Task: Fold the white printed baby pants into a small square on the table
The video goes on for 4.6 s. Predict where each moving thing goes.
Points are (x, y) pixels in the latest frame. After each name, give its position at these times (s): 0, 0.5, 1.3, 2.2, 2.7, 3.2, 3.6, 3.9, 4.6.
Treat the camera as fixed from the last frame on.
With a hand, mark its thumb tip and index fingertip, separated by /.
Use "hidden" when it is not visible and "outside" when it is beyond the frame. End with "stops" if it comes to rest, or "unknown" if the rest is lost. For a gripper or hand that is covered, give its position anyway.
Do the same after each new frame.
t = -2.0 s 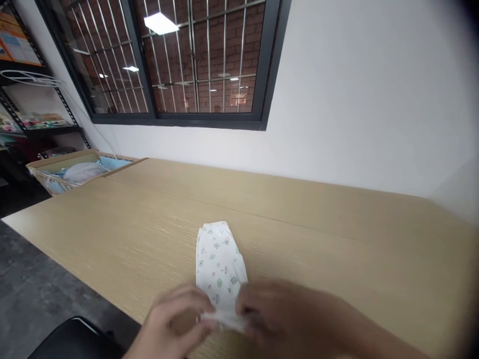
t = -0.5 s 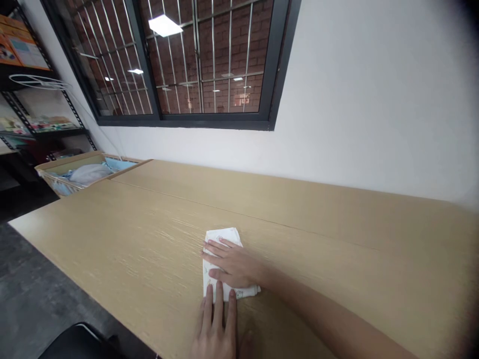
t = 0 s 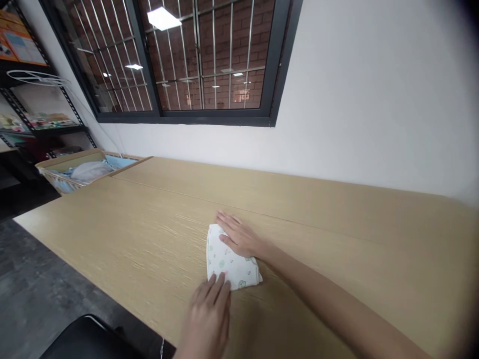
white printed baby pants: (231, 260) (227, 247) (231, 233) (231, 235) (233, 228) (242, 246) (244, 233) (243, 236) (244, 242)
left hand: (221, 302)/(232, 282) (210, 260)/(213, 265) (217, 225)/(219, 219) (234, 246)/(223, 231) (220, 233)/(223, 232) (232, 250)/(233, 238) (250, 287)/(257, 268) (250, 289)/(253, 272) (231, 238)/(228, 247)
right hand: (221, 236)/(213, 220) (249, 278)/(237, 254) (240, 221)/(239, 211) (237, 246)/(232, 220) (243, 230)/(239, 217) (246, 221)/(250, 215) (231, 245)/(218, 229) (233, 252)/(223, 255) (255, 217)/(252, 210)

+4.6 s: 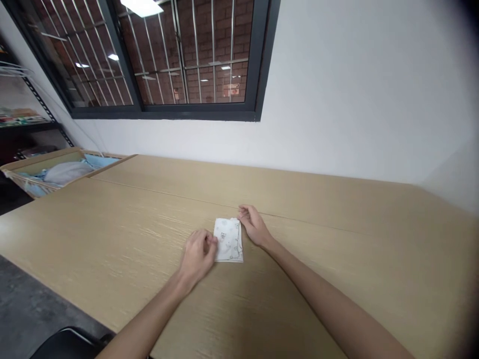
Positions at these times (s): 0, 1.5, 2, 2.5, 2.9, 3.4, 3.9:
white printed baby pants: (228, 240) outside outside (205, 290) (224, 253) (228, 244) (227, 244)
right hand: (240, 214)/(237, 207) outside outside (266, 226)/(261, 218) (254, 211)/(251, 214) (251, 202)/(247, 203) (249, 207)/(249, 207)

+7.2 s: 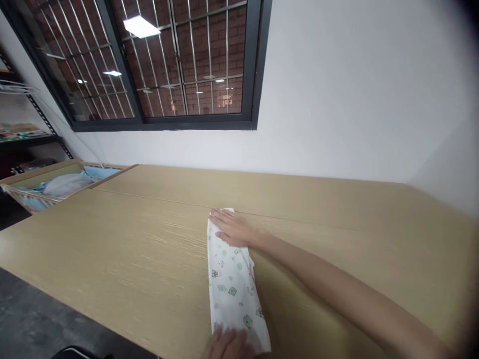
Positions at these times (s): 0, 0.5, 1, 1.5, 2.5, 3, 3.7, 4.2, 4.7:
white printed baby pants: (233, 277) (234, 281) (236, 283) (230, 263) (228, 260) (230, 263) (228, 248) (224, 238) (224, 234)
right hand: (217, 234)/(209, 220) (256, 358)/outside (277, 353)/(259, 344) (232, 227)/(228, 225) (215, 271)/(202, 251) (218, 242)/(209, 225) (248, 259)/(245, 263) (234, 225)/(234, 229) (219, 245)/(210, 228)

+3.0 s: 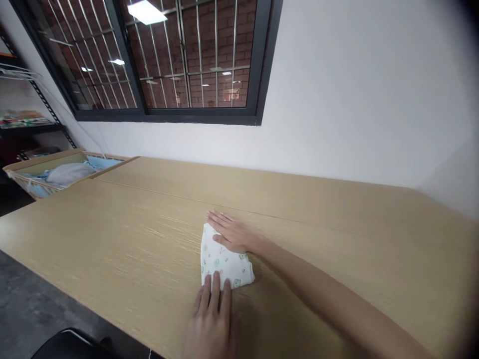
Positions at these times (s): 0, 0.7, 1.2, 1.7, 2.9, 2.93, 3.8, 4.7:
white printed baby pants: (224, 259) (223, 244) (220, 234) (220, 231) (218, 232) (218, 233) (228, 240) (224, 239)
left hand: (228, 308)/(228, 280) (212, 261)/(211, 265) (205, 233)/(204, 222) (226, 251)/(229, 227) (219, 249)/(210, 227) (217, 248)/(210, 227) (221, 249)/(217, 238) (234, 275)/(240, 266)
right hand: (213, 238)/(205, 221) (242, 257)/(240, 261) (231, 222)/(231, 226) (214, 241)/(205, 223) (228, 249)/(223, 224) (230, 248)/(223, 224) (235, 218)/(238, 214) (226, 238)/(215, 226)

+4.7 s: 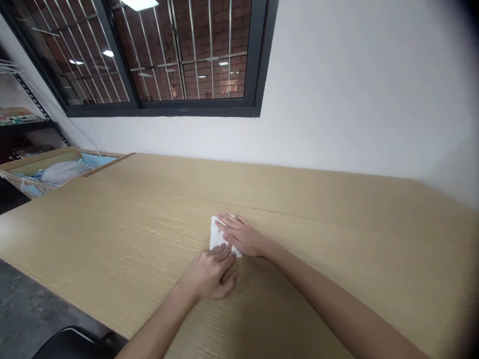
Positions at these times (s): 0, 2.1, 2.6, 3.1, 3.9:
white printed baby pants: (223, 236) outside outside (209, 313) (219, 247)
right hand: (225, 235)/(213, 223) outside outside (247, 244)/(236, 243) (241, 204)/(235, 206)

